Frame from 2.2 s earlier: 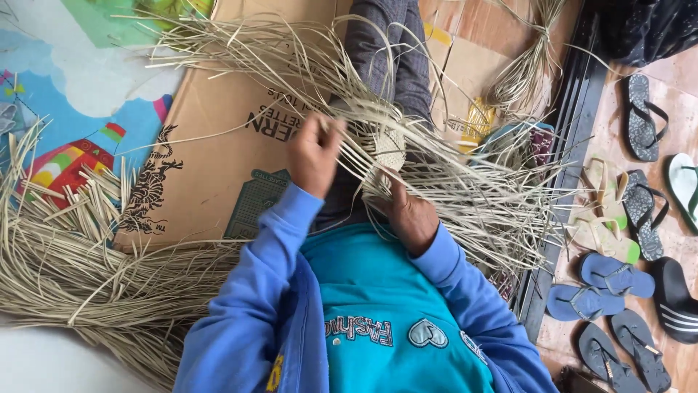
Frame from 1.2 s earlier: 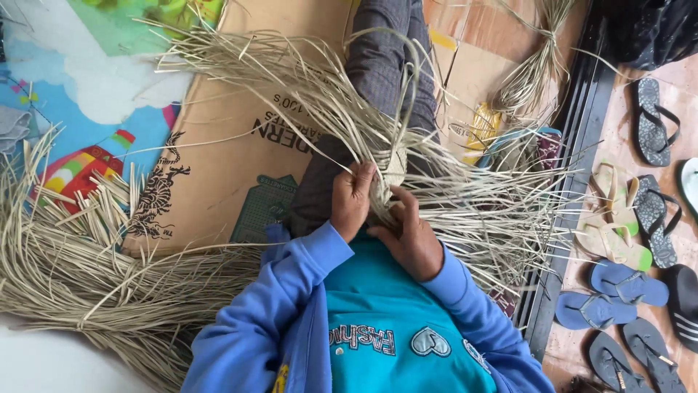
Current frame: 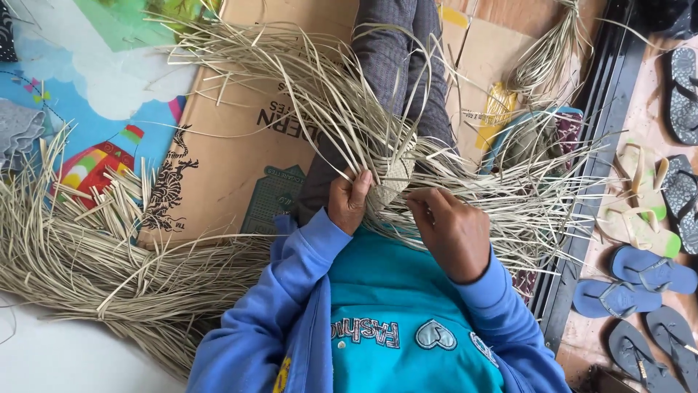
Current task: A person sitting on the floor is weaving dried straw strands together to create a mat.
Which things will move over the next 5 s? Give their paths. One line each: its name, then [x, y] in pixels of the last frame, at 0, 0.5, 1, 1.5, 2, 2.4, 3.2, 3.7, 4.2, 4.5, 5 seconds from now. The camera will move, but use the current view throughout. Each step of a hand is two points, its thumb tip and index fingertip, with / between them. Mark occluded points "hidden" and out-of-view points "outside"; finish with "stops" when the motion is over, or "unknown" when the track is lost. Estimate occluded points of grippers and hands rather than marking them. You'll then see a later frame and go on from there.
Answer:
partly woven straw mat with loose strands: [393, 175] [390, 180] [392, 184] [388, 183] [387, 183] [396, 174] [410, 161] [414, 158] [415, 165] [410, 159] [408, 163]
left hand: [364, 167]/[373, 188] [372, 174]/[379, 195] [371, 181]/[379, 188] [370, 183]/[377, 184] [369, 185]/[376, 185] [372, 171]/[371, 201] [401, 179]/[394, 174] [400, 177]/[393, 169] [407, 167]/[406, 167] [390, 161]/[392, 177] [382, 173]/[373, 177]
right hand: [411, 200]/[411, 199] [382, 183]/[381, 175] [385, 178]/[388, 172] [380, 172]/[385, 169] [381, 171]/[387, 169] [391, 209]/[393, 208] [412, 176]/[409, 172] [400, 182]/[408, 179] [370, 238]/[390, 202] [390, 201]/[409, 157] [391, 202]/[396, 164]

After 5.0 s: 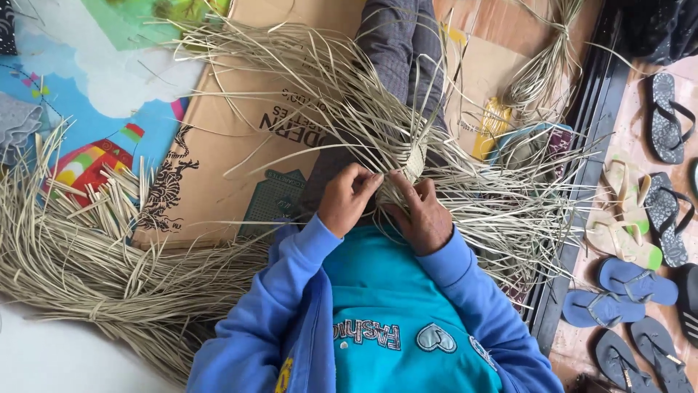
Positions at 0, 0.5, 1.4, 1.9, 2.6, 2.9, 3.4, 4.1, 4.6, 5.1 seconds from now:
left hand: [380, 178]/[370, 183] [381, 182]/[377, 187] [393, 194]/[390, 198] [390, 192]/[390, 196] [382, 192]/[383, 194] [387, 191]/[388, 192] [386, 193]/[390, 195] [397, 188]/[396, 189] [388, 191]/[391, 192] [387, 187]/[392, 186]
right hand: [387, 207]/[394, 171] [387, 209]/[392, 174] [409, 186]/[395, 188] [422, 194]/[418, 190] [457, 200]/[466, 156] [405, 193]/[397, 180] [400, 201]/[394, 196] [399, 192]/[392, 176] [410, 190]/[402, 190] [398, 181]/[395, 180]

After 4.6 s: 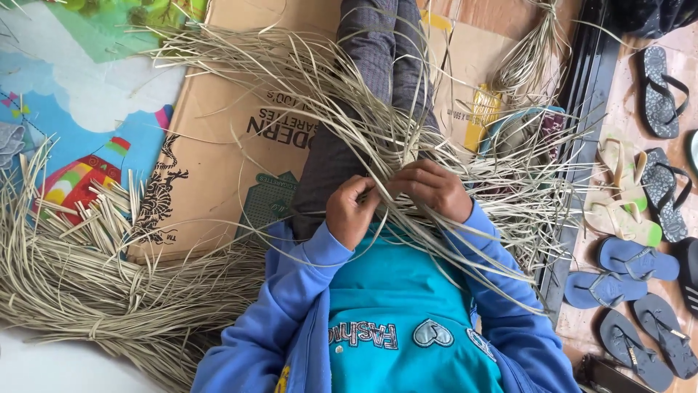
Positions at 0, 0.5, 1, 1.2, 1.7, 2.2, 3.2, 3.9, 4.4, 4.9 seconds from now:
partly woven straw mat with loose strands: [400, 162] [396, 159] [396, 157] [397, 153] [397, 160] [394, 158] [396, 156] [394, 156] [406, 145] [415, 155]
left hand: [379, 188]/[382, 189] [378, 184]/[383, 183] [382, 183]/[387, 186] [383, 184]/[385, 182] [380, 184]/[381, 182] [384, 184]/[384, 178] [380, 187]/[378, 187] [385, 177]/[378, 182] [389, 162]/[377, 164] [400, 165]/[395, 158]
right hand: [398, 187]/[391, 186] [387, 178]/[384, 177] [390, 176]/[386, 180] [382, 176]/[382, 171] [397, 195]/[389, 191] [383, 172]/[386, 161] [395, 181]/[386, 183] [400, 195]/[391, 186] [380, 203]/[385, 183] [539, 191]/[524, 184]

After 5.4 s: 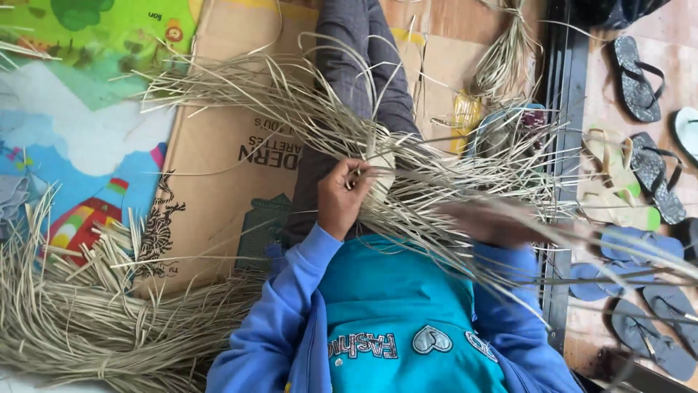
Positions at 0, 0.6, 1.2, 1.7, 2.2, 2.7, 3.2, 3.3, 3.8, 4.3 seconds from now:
left hand: [377, 174]/[370, 167] [168, 43]/[164, 57] [375, 179]/[367, 194] [382, 192]/[373, 189] [370, 193]/[370, 199] [376, 186]/[377, 183] [369, 191]/[373, 189] [362, 225]/[365, 197] [281, 228]/[267, 190] [368, 184]/[363, 193]
right hand: [528, 218]/[496, 215] [374, 226]/[377, 218] [370, 223]/[371, 216] [381, 189]/[375, 182] [367, 210]/[379, 202] [379, 323]/[374, 298] [377, 219]/[373, 178] [384, 214]/[376, 178] [382, 212]/[383, 171] [379, 216]/[385, 193]

